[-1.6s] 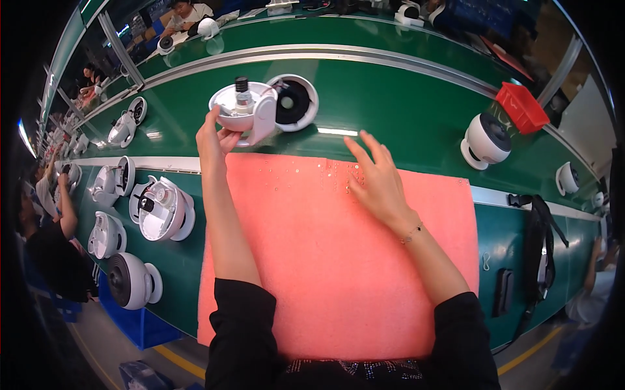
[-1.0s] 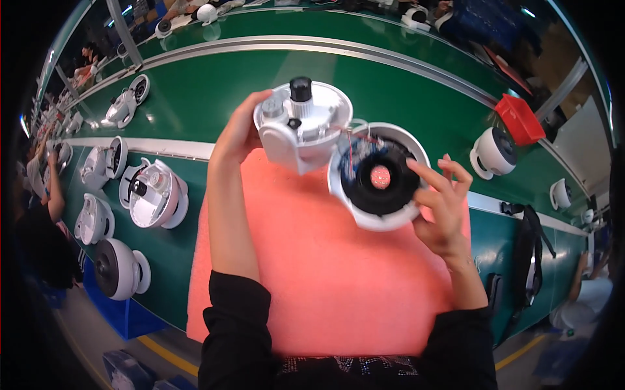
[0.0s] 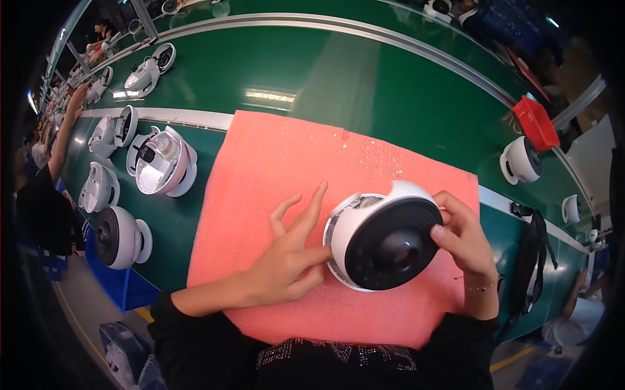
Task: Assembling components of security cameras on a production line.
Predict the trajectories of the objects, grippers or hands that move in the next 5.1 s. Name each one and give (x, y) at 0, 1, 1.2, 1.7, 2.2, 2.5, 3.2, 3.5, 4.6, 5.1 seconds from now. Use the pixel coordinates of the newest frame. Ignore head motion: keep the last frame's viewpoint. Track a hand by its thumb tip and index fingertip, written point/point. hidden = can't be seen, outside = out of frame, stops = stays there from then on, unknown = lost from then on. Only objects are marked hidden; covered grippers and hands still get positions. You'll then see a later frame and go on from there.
white dome security camera with black face: (383, 239) (380, 241) (381, 246) (381, 248) (401, 229) (490, 201) (527, 101) (456, 103) (497, 137) (497, 137)
left hand: (317, 269)/(334, 261) (343, 261)/(302, 252) (344, 262)/(300, 254) (339, 254)/(297, 246) (361, 269)/(345, 180) (346, 208)/(333, 124) (296, 84)/(326, 59) (376, 90)/(378, 93) (375, 147)/(374, 144) (374, 147)/(373, 144)
right hand: (427, 233)/(421, 212) (403, 207)/(413, 214) (401, 218)/(414, 212) (398, 258)/(396, 200) (376, 256)/(404, 173) (389, 200)/(416, 93) (363, 141)/(431, 66) (423, 103)/(417, 104) (376, 141)/(379, 131) (375, 142)/(378, 131)

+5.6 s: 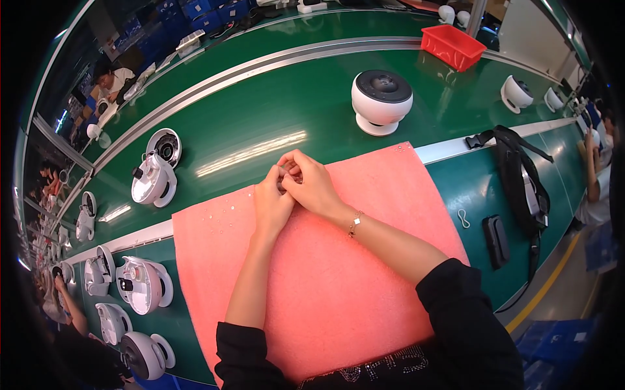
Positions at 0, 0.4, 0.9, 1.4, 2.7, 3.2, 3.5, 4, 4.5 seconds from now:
white dome security camera with black face: (154, 176) (154, 176) (154, 176) (154, 176) (217, 153) (195, 185) (213, 244) (277, 285) (275, 288)
left hand: (291, 182)/(288, 178) (295, 183)/(293, 180) (298, 180)/(298, 179) (298, 181)/(299, 179) (182, 158)/(190, 157) (173, 165)/(189, 159) (228, 191)/(244, 185) (258, 311)/(241, 277) (322, 369)/(285, 336)
right hand: (285, 177)/(284, 166) (316, 176)/(310, 166) (403, 148)/(404, 141) (402, 148)/(403, 145) (341, 159)/(307, 133) (344, 168)/(332, 158) (317, 231)/(290, 185) (357, 322)/(333, 299) (356, 330)/(332, 310)

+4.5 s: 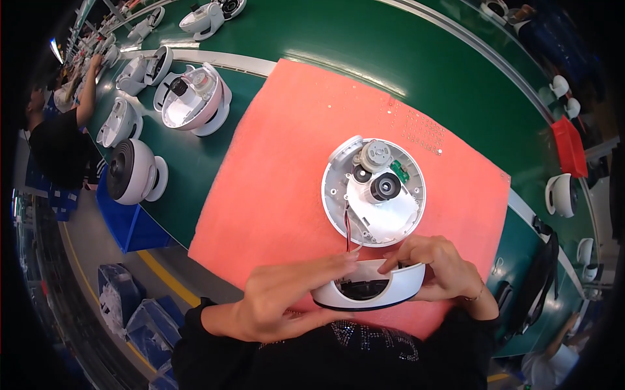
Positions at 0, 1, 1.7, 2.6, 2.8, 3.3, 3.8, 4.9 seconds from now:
white dome security camera with black face: (373, 203) (375, 201) (373, 199) (375, 213) (378, 210) (386, 204) stops
left hand: (346, 319)/(348, 262) (350, 307)/(354, 268) (349, 303)/(346, 249) (340, 284)/(332, 256) (347, 280)/(337, 255) (338, 197)/(363, 213) (351, 273)/(345, 235) (373, 275)/(361, 237)
right hand: (393, 297)/(400, 264) (388, 308)/(399, 259) (388, 295)/(402, 244) (405, 302)/(420, 207) (391, 298)/(432, 202) (433, 219)/(418, 169) (391, 287)/(452, 182) (380, 282)/(465, 190)

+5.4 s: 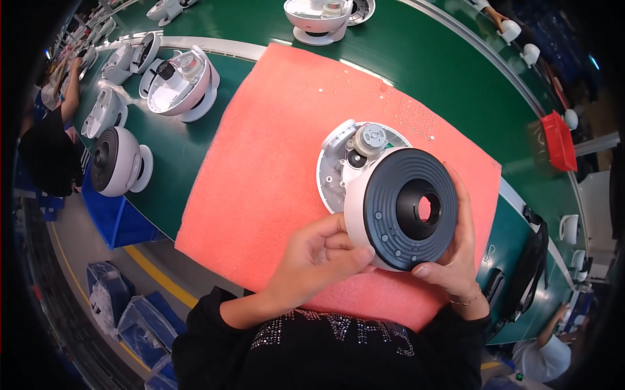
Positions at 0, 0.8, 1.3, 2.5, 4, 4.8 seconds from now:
white dome security camera with black face: (391, 200) (389, 195) (376, 199) (376, 186) (379, 175) (415, 180)
left hand: (368, 259)/(375, 224) (376, 266)/(369, 222) (356, 277)/(362, 246) (320, 190)/(319, 169) (336, 189)/(295, 173) (374, 246)/(371, 130)
right hand: (409, 271)/(448, 164) (381, 272)/(472, 193) (433, 295)/(419, 232) (414, 168)/(403, 151) (394, 190)/(389, 131) (406, 230)/(433, 137)

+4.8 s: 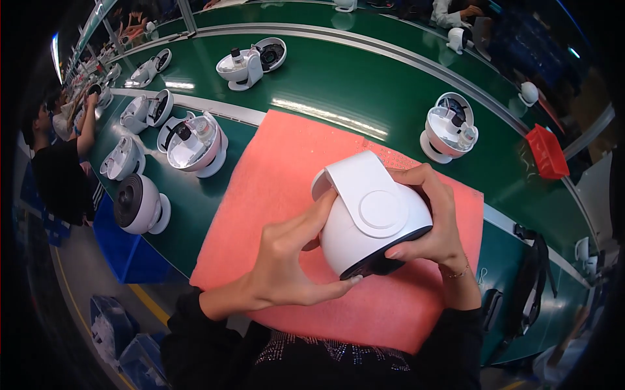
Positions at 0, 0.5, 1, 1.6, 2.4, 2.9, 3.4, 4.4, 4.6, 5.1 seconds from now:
white dome security camera with black face: (373, 214) (377, 202) (348, 164) (330, 152) (168, 206) (178, 180) stops
white dome security camera with black face: (450, 130) (450, 130) (450, 130) (450, 130) (488, 151) (409, 175) (359, 270) (386, 273) (392, 270) (390, 258)
left hand: (353, 272)/(339, 183) (349, 260)/(337, 168) (311, 192)/(320, 166) (292, 140)/(317, 140) (168, 219)/(168, 206) (180, 213)/(194, 201) (278, 277)/(309, 266) (337, 295)/(341, 272) (339, 295)/(349, 276) (358, 297)/(344, 267)
right hand: (376, 255)/(390, 181) (394, 253)/(410, 148) (358, 205)/(388, 142) (472, 175)/(458, 168) (502, 171)/(491, 165) (477, 189)/(453, 177) (431, 236)/(402, 222) (429, 311)/(426, 265) (430, 307)/(424, 263) (421, 287)/(426, 251)

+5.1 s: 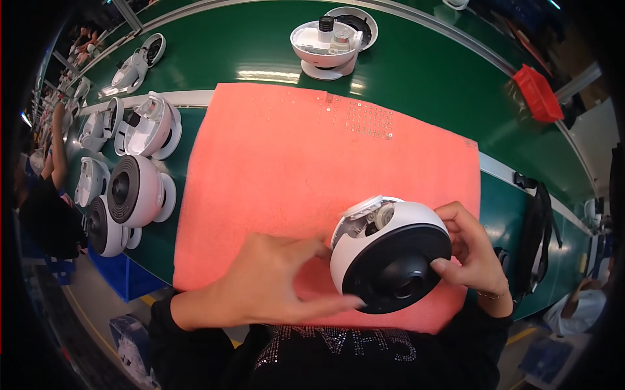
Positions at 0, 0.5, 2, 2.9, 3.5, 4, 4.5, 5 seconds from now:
white dome security camera with black face: (389, 253) (388, 255) (385, 256) (394, 175) (351, 36) (371, 46) (343, 49) (357, 38)
white dome security camera with black face: (328, 46) (328, 46) (328, 46) (328, 46) (328, 46) (328, 46) (481, 93) (491, 60)
left hand: (357, 295)/(334, 257) (349, 279)/(313, 257) (349, 273)/(303, 256) (367, 232)/(337, 109) (268, 65)/(298, 22) (311, 35)/(345, 34) (327, 54)/(313, 51) (364, 70)/(323, 25)
right hand: (427, 266)/(428, 221) (419, 231)/(435, 233) (396, 290)/(385, 247) (393, 195)/(421, 123) (367, 127)/(428, 15) (363, 97)/(415, 45) (470, 96)/(460, 97) (507, 83)/(485, 79)

